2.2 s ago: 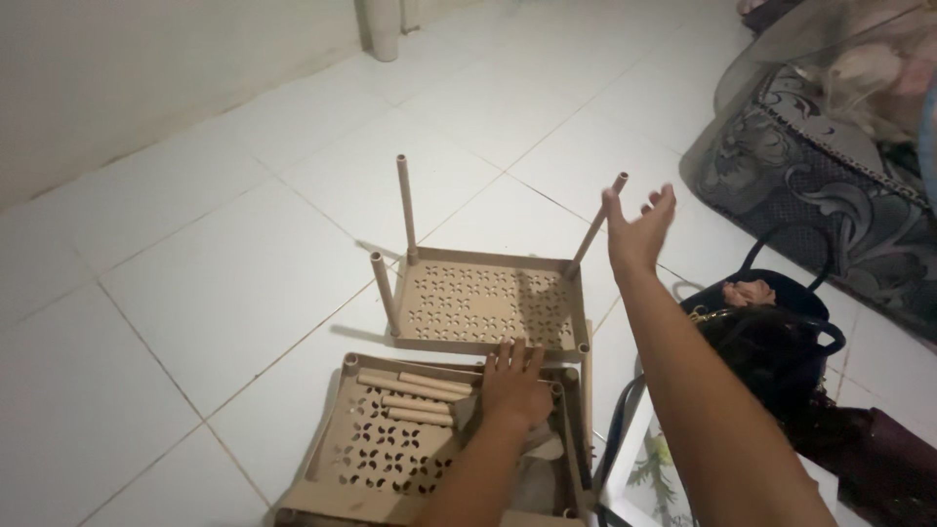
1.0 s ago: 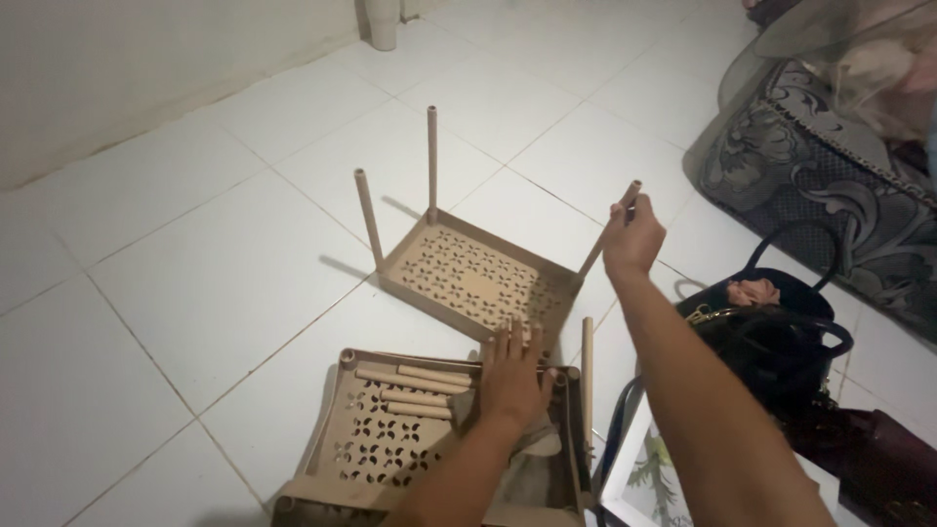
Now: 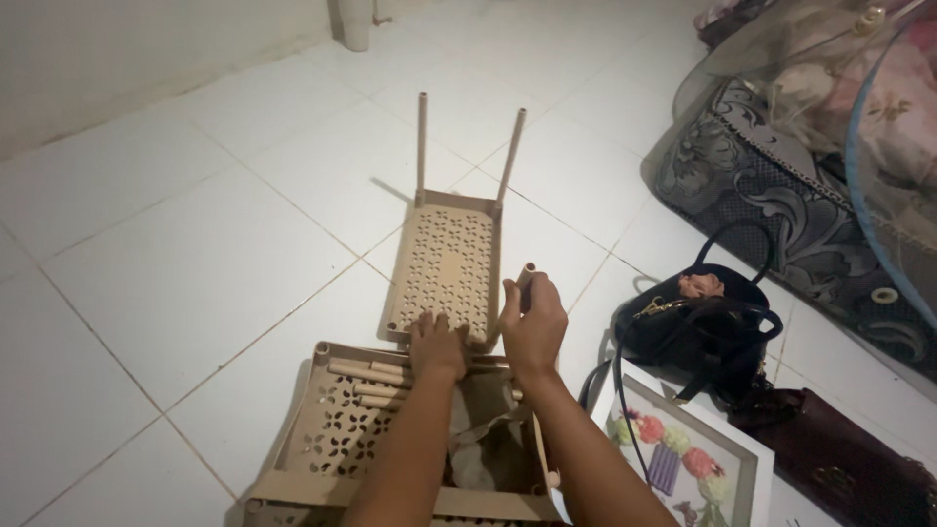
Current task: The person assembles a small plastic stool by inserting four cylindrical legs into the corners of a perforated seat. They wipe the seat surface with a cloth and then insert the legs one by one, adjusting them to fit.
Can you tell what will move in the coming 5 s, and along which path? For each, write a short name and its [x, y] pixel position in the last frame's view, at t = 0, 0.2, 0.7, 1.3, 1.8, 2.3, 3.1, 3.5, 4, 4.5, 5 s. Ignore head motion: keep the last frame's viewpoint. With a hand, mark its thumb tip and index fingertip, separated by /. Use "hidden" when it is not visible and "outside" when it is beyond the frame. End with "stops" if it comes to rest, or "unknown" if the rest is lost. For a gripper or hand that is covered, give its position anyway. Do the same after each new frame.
left hand: [456, 356]/[461, 329] [467, 347]/[459, 336] [470, 346]/[471, 334] [472, 350]/[467, 340] [471, 346]/[469, 337] [465, 345]/[461, 335] [466, 354]/[456, 338] [468, 353]/[463, 342] [469, 355]/[469, 346] [465, 352]/[465, 341] [473, 360]/[459, 333]
right hand: [511, 283]/[522, 292] [509, 280]/[512, 288] [509, 259]/[515, 301] [500, 284]/[524, 275] [521, 249]/[510, 293] [503, 262]/[519, 290] [506, 276]/[510, 310] [508, 288]/[506, 303] [516, 257]/[503, 300] [487, 270]/[515, 291] [481, 271]/[515, 274]

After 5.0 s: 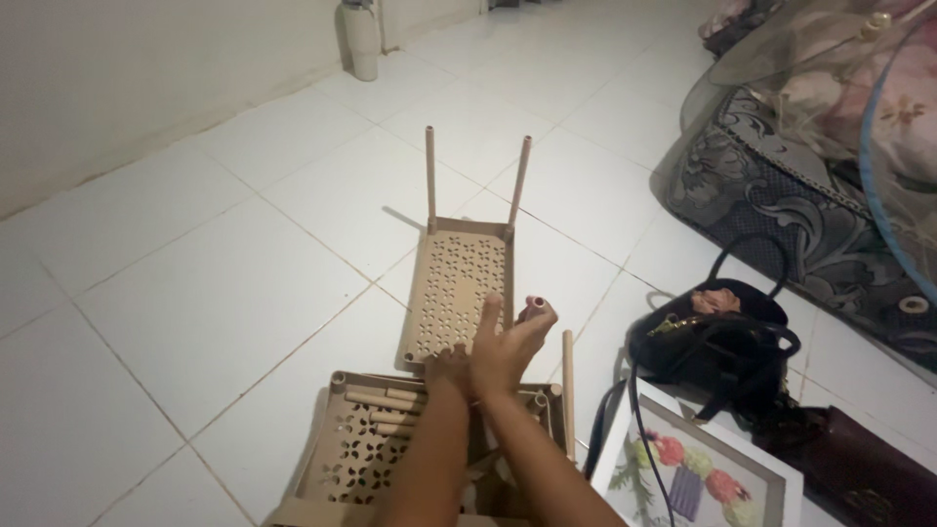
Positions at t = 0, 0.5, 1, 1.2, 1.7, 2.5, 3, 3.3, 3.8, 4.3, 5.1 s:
tan perforated plastic tray seat: [463, 294] [464, 298] [463, 298] [465, 300] [461, 303] [462, 295] [463, 294] [462, 295] [447, 288] [450, 289] [458, 322]
tan plastic tube leg: [521, 335] [526, 333] [529, 332] [530, 338] [646, 203] [564, 319] [560, 342] stops
tan plastic tube leg: [518, 183] [518, 183] [518, 183] [518, 183] [518, 183] [518, 183] [518, 183] [518, 183] [529, 194] [553, 213] [576, 326]
tan plastic tube leg: [430, 173] [430, 173] [430, 173] [430, 173] [430, 173] [430, 173] [430, 173] [430, 173] [448, 167] [484, 170] [558, 235]
left hand: [489, 381]/[474, 354] [485, 371]/[478, 359] [486, 368]/[482, 362] [491, 377]/[483, 367] [477, 383]/[476, 368] [484, 371]/[484, 357] [483, 373]/[485, 356] [481, 371]/[484, 354] [463, 342]/[452, 331] [444, 347]/[447, 347] [415, 359]/[415, 363]
right hand: [493, 294]/[528, 296] [522, 284]/[537, 321] [508, 306]/[519, 316] [521, 291]/[520, 320] [660, 111]/[672, 167] [550, 340]/[547, 321] [522, 363]/[519, 346] [508, 366]/[503, 359] [473, 370]/[468, 336] [502, 355]/[515, 333] [579, 310]/[580, 296]

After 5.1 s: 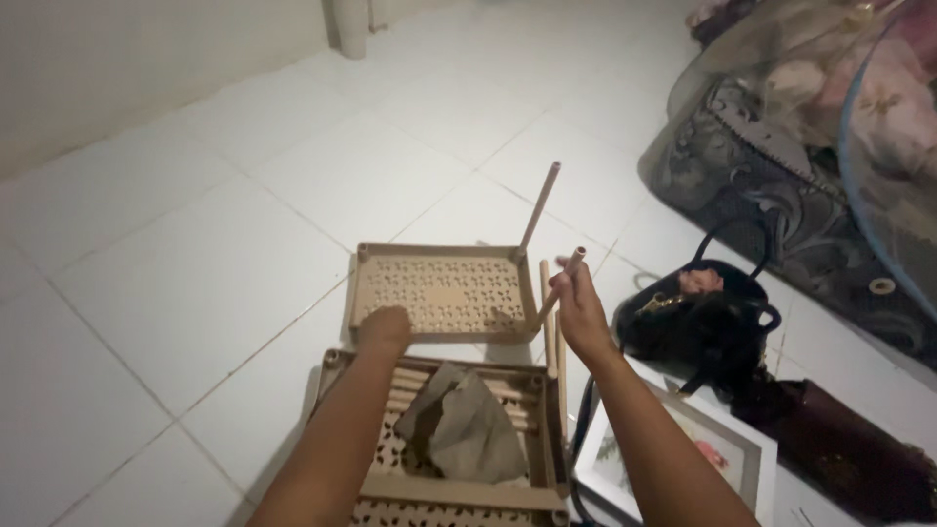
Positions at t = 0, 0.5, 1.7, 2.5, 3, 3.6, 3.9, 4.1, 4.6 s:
left hand: [402, 331]/[401, 335] [435, 326]/[414, 336] [448, 333]/[419, 338] [449, 331]/[422, 341] [450, 331]/[432, 337] stops
right hand: [560, 279]/[561, 266] [554, 281]/[549, 284] [547, 261]/[549, 296] [570, 240]/[550, 278] [560, 236]/[581, 267] [554, 258]/[553, 287] [548, 267]/[568, 294] [547, 266]/[558, 285] [552, 255]/[563, 264]

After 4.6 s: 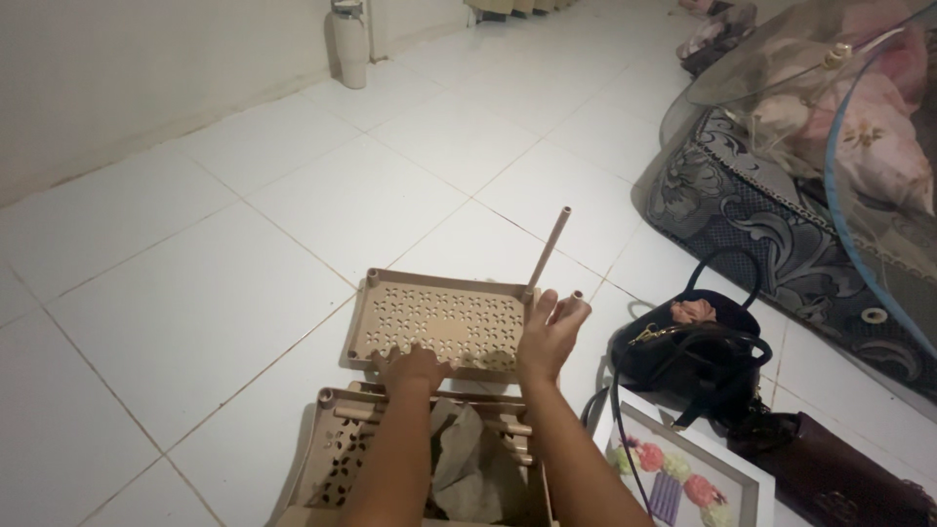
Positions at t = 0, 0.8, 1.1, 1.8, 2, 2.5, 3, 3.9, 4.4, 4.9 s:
tan plastic tube leg: [555, 332] [551, 331] [557, 338] [627, 276] [599, 287] [585, 344] [569, 366] [560, 361] stops
left hand: [452, 365]/[429, 366] [449, 362]/[428, 368] [450, 362]/[428, 367] [454, 363]/[431, 366] [454, 361]/[430, 362] [453, 360]/[429, 359] [453, 361]/[431, 364] [447, 368]/[432, 367] [465, 375]/[424, 326] [459, 379]/[424, 320]
right hand: [554, 289]/[566, 298] [566, 313]/[564, 299] [564, 290]/[548, 319] [645, 211]/[654, 253] [619, 257]/[600, 273] [575, 364]/[570, 342] [574, 412]/[563, 385] [541, 203]/[550, 213] [553, 212]/[549, 228] [546, 206]/[562, 236]

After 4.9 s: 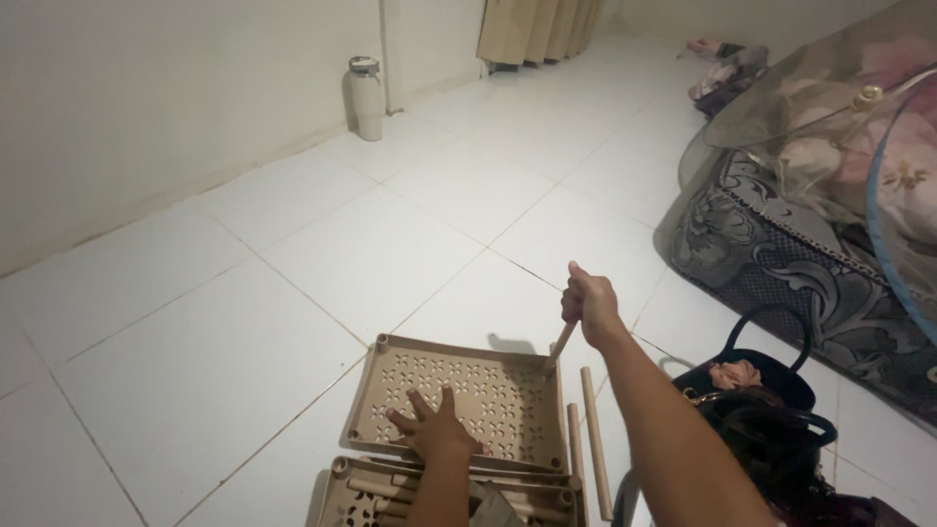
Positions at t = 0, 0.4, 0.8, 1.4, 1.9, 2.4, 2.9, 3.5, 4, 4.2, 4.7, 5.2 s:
tan perforated plastic tray seat: [460, 404] [462, 402] [462, 401] [461, 404] [461, 401] [461, 402] [462, 403] [459, 403] [456, 406] [455, 408] [450, 430] [450, 430]
tan plastic tube leg: [572, 321] [576, 318] [576, 315] [574, 317] [574, 311] [598, 308] [590, 307] [606, 345] [624, 433] [634, 438] [628, 454] [628, 454]
grey-brown wiping cloth: [493, 509] [493, 509] [493, 509] [493, 509] [493, 509] [493, 509] [493, 509] [493, 509] [493, 509] [493, 509] [493, 509] [485, 475]
left hand: [482, 452]/[443, 384] [479, 445]/[444, 380] [481, 449]/[446, 383] [484, 450]/[445, 386] [482, 450]/[446, 383] [487, 449]/[446, 384] [485, 452]/[445, 386] [489, 451]/[445, 386] [476, 456]/[439, 388] [461, 454]/[438, 389] [473, 430]/[452, 410] outside/[509, 508]
right hand: [573, 263]/[590, 295] [580, 289]/[590, 283] [587, 257]/[579, 293] [585, 270]/[583, 281] [578, 255]/[570, 290] [601, 242]/[616, 271] [618, 245]/[615, 276] [614, 389]/[617, 375] [589, 450]/[587, 452] [590, 455]/[585, 455] [567, 455]/[580, 446] [529, 489]/[520, 472]

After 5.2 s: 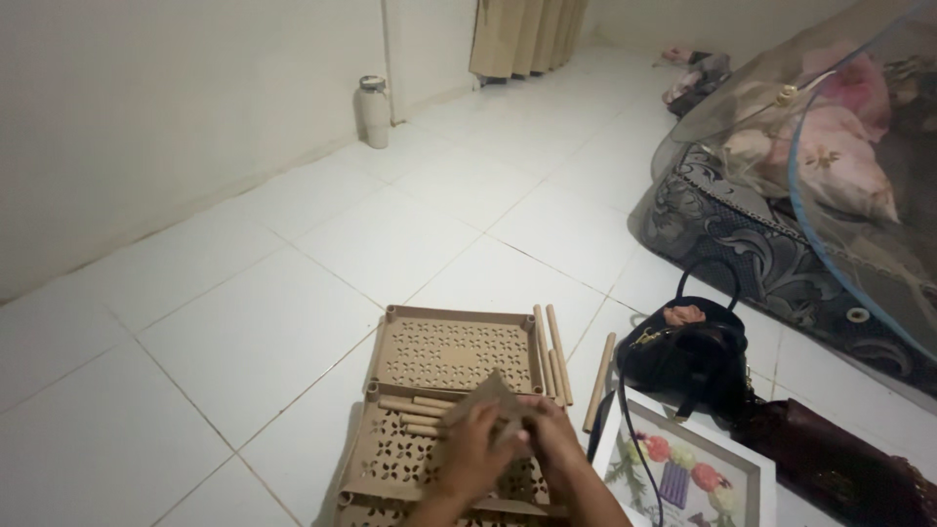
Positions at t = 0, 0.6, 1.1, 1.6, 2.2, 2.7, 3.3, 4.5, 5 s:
tan perforated plastic tray seat: [457, 353] [457, 353] [466, 358] [474, 352] stops
grey-brown wiping cloth: [488, 414] [506, 318] [486, 369] [512, 364] [436, 362] [438, 363] [524, 366] [439, 364] [474, 358]
left hand: [527, 440]/[506, 415] [517, 363]/[518, 327] [426, 387]/[387, 339] [445, 402]/[400, 332] stops
right hand: [522, 408]/[516, 400] [524, 324]/[516, 317] [478, 378]/[475, 365] [483, 380]/[497, 345] [425, 383]/[414, 351] [423, 376]/[422, 348] [512, 381]/[513, 346] [424, 385]/[419, 348] [457, 380]/[459, 341]

